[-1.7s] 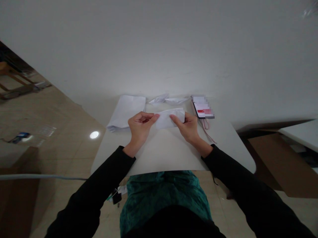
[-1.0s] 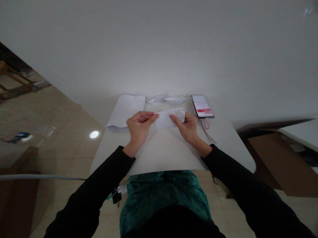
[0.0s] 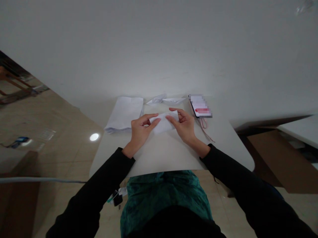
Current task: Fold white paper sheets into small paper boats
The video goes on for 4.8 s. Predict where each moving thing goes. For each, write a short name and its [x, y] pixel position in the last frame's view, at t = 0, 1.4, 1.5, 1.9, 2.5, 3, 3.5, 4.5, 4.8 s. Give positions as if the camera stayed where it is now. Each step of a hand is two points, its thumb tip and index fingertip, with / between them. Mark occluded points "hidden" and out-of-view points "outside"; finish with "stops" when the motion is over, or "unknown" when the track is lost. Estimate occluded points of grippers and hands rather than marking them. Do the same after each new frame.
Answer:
folded white paper: [163, 122] [163, 132] [163, 127] [159, 119] [159, 118] [160, 119] stops
left hand: [160, 120]/[158, 116] [168, 133]/[161, 139] [166, 129]/[158, 137] [160, 120]/[155, 132] [160, 118]/[156, 132] [161, 119]/[156, 132] [163, 120]/[157, 132] stops
right hand: [168, 117]/[169, 110] [162, 126]/[168, 129] [163, 123]/[166, 123] [157, 127]/[160, 129] [162, 121]/[163, 126] [165, 119]/[164, 123] [166, 117]/[170, 124] [168, 116]/[172, 118] [169, 115]/[172, 115]

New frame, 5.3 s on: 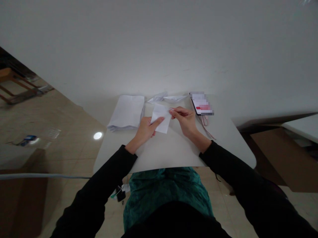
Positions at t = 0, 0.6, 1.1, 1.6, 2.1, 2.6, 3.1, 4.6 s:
folded white paper: [161, 118] [162, 118] [164, 107] [158, 110] [166, 105] [164, 104] [165, 104] [161, 105]
left hand: [164, 118]/[157, 130] [164, 119]/[157, 130] [164, 118]/[162, 119] [163, 116]/[162, 121] [161, 114]/[168, 118] [155, 112]/[142, 101] [156, 113]/[148, 104] [162, 116]/[162, 125]
right hand: [170, 111]/[171, 112] [173, 109]/[171, 112] [176, 107]/[176, 110] [167, 115]/[169, 114] [174, 109]/[178, 104] [172, 111]/[174, 107] [173, 110]/[175, 109] [174, 109]/[177, 102]

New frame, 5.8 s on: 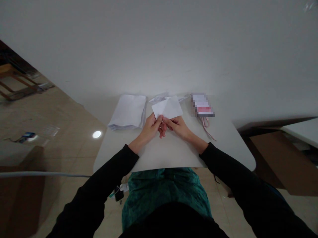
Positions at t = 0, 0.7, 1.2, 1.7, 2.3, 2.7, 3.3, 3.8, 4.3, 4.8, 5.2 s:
folded white paper: [167, 108] [161, 104] [165, 112] [165, 115] [165, 112] [168, 114] [169, 129] [163, 144] [162, 144] [160, 141] [160, 140]
left hand: [165, 115]/[164, 119] [158, 110]/[157, 125] [156, 110]/[156, 117] [158, 112]/[158, 113] [162, 116]/[152, 110] [163, 117]/[156, 115] [163, 136]/[167, 132] [155, 149]/[156, 143] [158, 162]/[160, 156] [159, 155]/[158, 156] [158, 155]/[159, 153]
right hand: [164, 118]/[169, 131] [197, 93]/[191, 105] [170, 112]/[175, 119] [167, 116]/[172, 122] [168, 114]/[170, 113] [170, 113]/[174, 104] [176, 132]/[169, 128] [180, 158]/[171, 154] [173, 164]/[168, 159] [171, 151]/[172, 153] [170, 145]/[173, 152]

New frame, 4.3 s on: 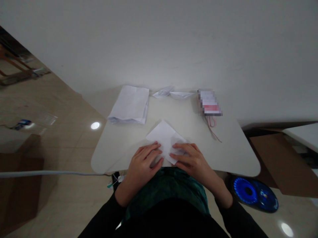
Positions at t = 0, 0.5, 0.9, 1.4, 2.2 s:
left hand: [160, 159]/[163, 153] [161, 152]/[160, 152] [160, 152]/[162, 150] [162, 162]/[169, 156] [163, 165]/[171, 158]
right hand: [176, 162]/[171, 156] [174, 148]/[175, 150] [174, 142]/[176, 149] [178, 139]/[179, 146] [176, 136]/[176, 141]

